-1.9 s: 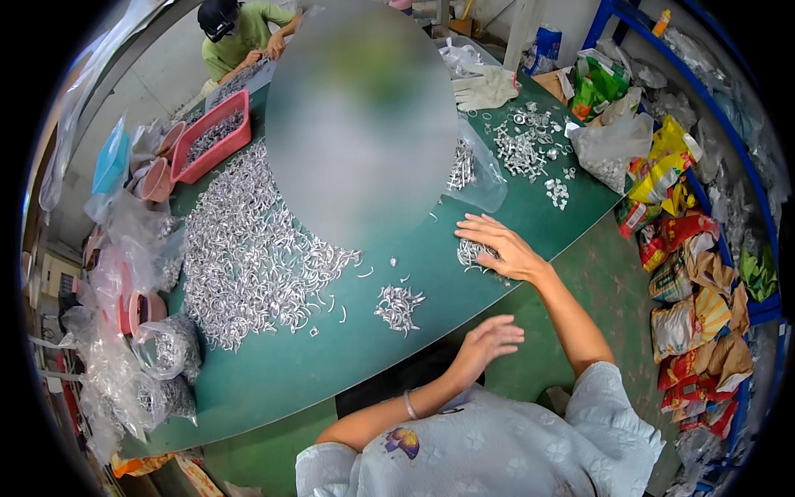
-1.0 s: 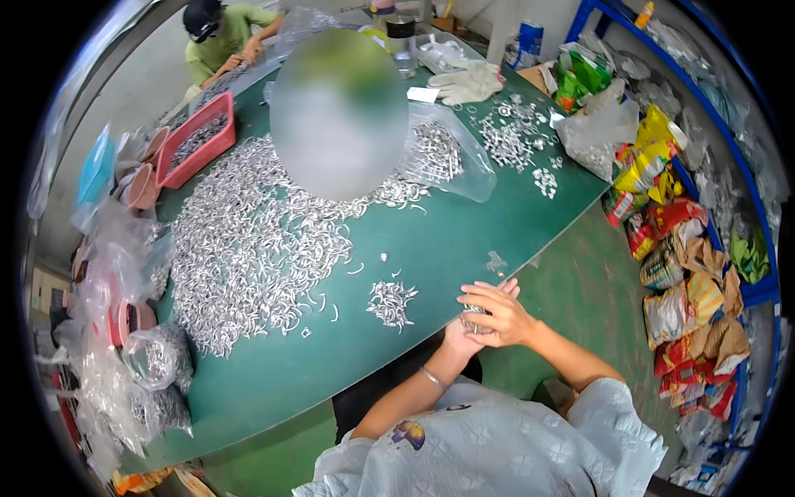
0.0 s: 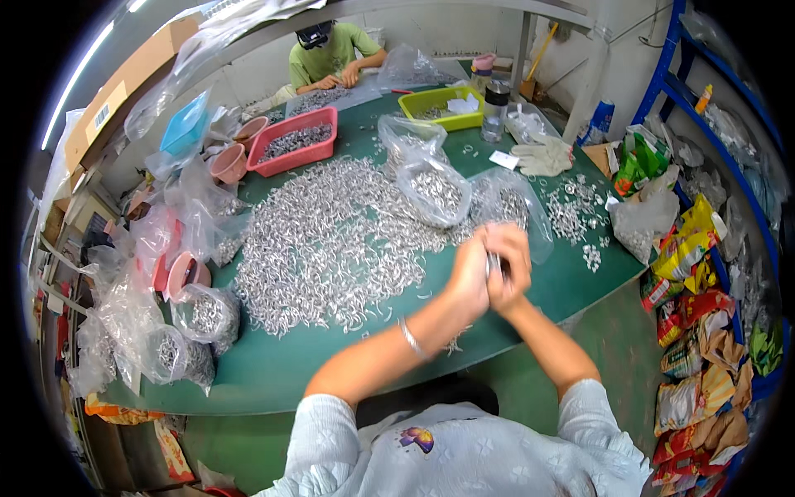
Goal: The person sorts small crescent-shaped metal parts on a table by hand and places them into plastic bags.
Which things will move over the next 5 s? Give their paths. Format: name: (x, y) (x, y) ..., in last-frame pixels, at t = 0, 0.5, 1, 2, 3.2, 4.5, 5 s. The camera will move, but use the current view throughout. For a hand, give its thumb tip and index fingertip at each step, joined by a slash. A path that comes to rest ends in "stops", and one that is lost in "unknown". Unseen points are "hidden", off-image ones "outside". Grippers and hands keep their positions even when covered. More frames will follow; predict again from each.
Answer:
small bunch of silver metal parts: (494, 265) (418, 135) hidden hidden hidden hidden hidden
small bunch of silver metal parts: (448, 331) (448, 331) (448, 331) (448, 331) (443, 335) (427, 361) hidden
left hand: (488, 225)/(508, 227) (411, 115)/(419, 114) (335, 172)/(336, 165) (320, 251)/(312, 226) (445, 363)/(479, 364) (437, 337)/(451, 338) (449, 165)/(458, 167)
right hand: (488, 264)/(488, 242) (414, 118)/(411, 120) (368, 199)/(365, 185) (344, 289)/(338, 252) (442, 355)/(436, 323) (468, 231)/(483, 203) (473, 183)/(475, 176)

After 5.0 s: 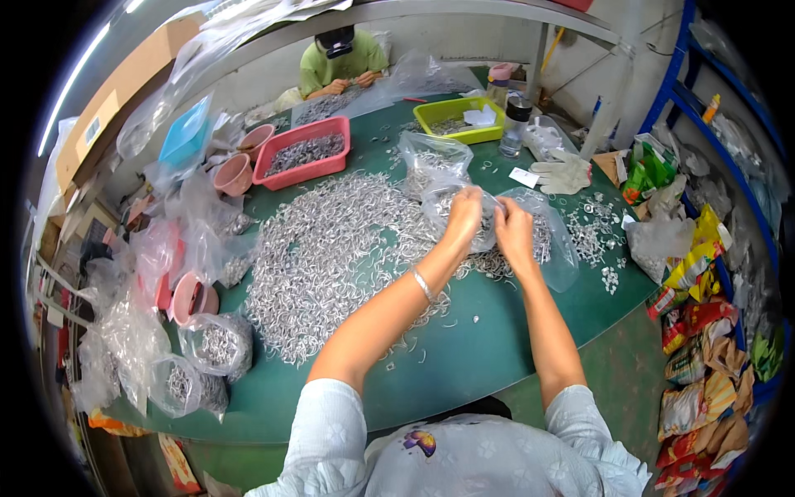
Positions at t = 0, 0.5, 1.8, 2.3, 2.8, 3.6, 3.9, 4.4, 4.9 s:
left hand: (475, 188)/(483, 190) (329, 256)/(310, 239) (320, 377)/(323, 358) (351, 389)/(355, 372) (340, 328)/(332, 309) (369, 335)/(361, 297) (346, 317)/(341, 296) (340, 331)/(343, 322) (380, 346)/(377, 325)
right hand: (498, 206)/(499, 199) (364, 297)/(358, 262) (415, 349)/(404, 335) (388, 342)/(380, 330) (363, 286)/(358, 286) (370, 308)/(367, 290) (406, 295)/(408, 280) (383, 278)/(389, 273) (351, 282)/(363, 273)

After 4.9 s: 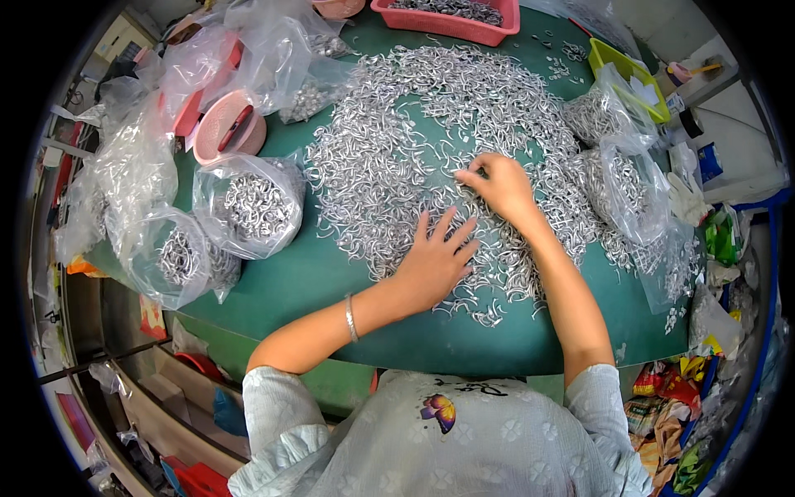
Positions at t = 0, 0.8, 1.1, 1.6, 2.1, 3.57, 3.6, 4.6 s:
left hand: (467, 270)/(474, 244) (418, 249)/(421, 226) (405, 217)/(410, 202) (418, 199)/(416, 190) (298, 125)/(299, 111) (435, 301)/(444, 279) (448, 312)/(459, 292) (459, 353)/(474, 335)
right hand: (461, 176)/(476, 172) (416, 180)/(433, 174) (430, 170)/(442, 174) (442, 141)/(430, 143) (293, 60)/(286, 58) (523, 299)/(530, 288) (515, 305)/(522, 294) (489, 305)/(476, 281)

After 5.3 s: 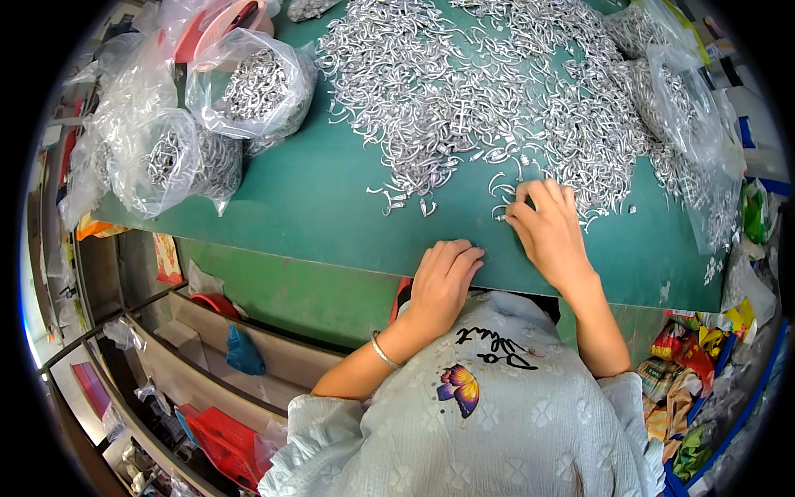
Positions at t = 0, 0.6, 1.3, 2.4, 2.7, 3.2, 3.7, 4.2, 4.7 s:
left hand: (478, 267)/(479, 251) (492, 272)/(500, 259) (452, 283)/(464, 262) (392, 257)/(386, 232) (405, 256)/(406, 237) (341, 216)/(338, 203) (410, 244)/(408, 227) (379, 230)/(368, 220) (384, 218)/(377, 205)
right hand: (508, 224)/(512, 220) (508, 211)/(508, 196) (480, 238)/(479, 218) (403, 257)/(402, 245) (415, 217)/(406, 198) (436, 230)/(433, 213) (443, 246)/(439, 235) (400, 194)/(391, 181) (454, 217)/(453, 203)

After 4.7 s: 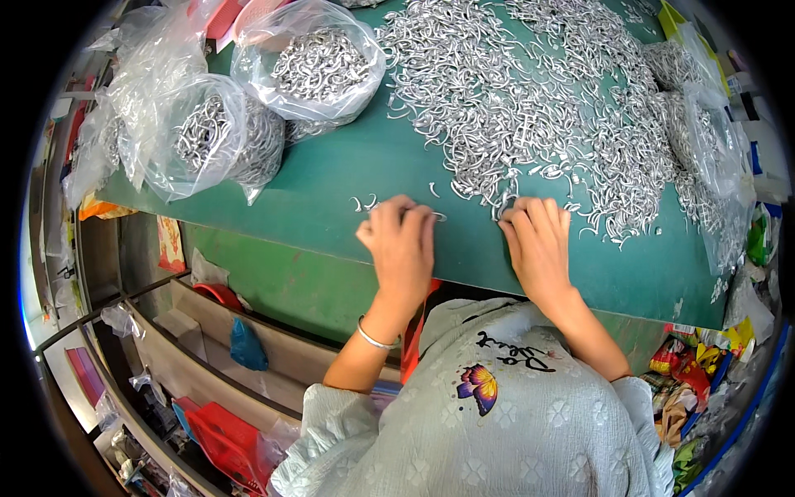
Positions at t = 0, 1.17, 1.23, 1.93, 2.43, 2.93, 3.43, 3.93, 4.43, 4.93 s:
left hand: (433, 221)/(429, 207) (497, 230)/(498, 212) (496, 228)/(496, 213) (457, 228)/(456, 220) (479, 244)/(486, 222) (415, 229)/(417, 220) (458, 245)/(462, 230) (400, 209)/(400, 194) (522, 262)/(528, 240) (527, 269)/(535, 260)
right hand: (502, 226)/(505, 212) (527, 227)/(531, 212) (519, 220)/(522, 206) (512, 231)/(516, 224) (520, 210)/(521, 196) (517, 209)/(517, 197) (508, 204)/(512, 193) (480, 230)/(489, 227) (552, 224)/(550, 211) (586, 255)/(596, 231)

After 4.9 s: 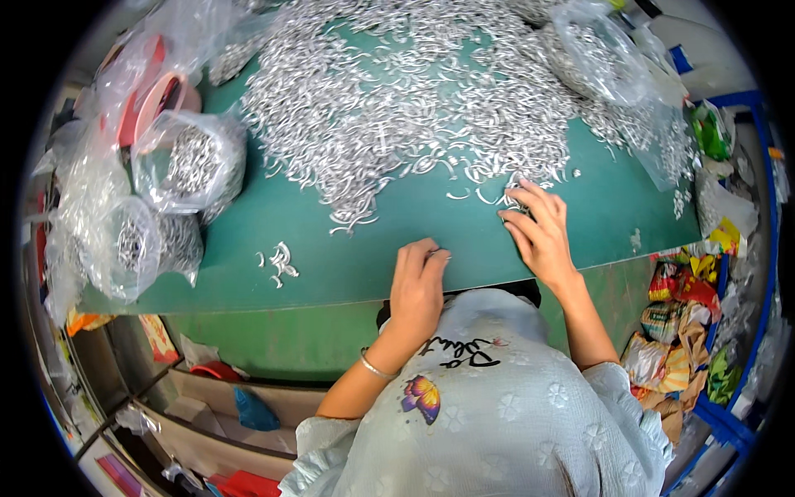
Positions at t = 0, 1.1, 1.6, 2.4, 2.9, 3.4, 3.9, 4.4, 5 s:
left hand: (444, 263)/(447, 252) (529, 246)/(537, 225) (470, 215)/(475, 197) (447, 219)/(453, 192) (437, 216)/(440, 195) (470, 243)/(479, 218) (415, 258)/(414, 245) (290, 259)/(267, 246) (290, 255)/(276, 246)
right hand: (506, 227)/(505, 200) (539, 185)/(545, 179) (551, 233)/(556, 209) (598, 221)/(606, 203) (593, 222)/(598, 216) (520, 236)/(523, 229) (443, 211)/(440, 169) (446, 233)/(440, 209) (294, 241)/(286, 233)

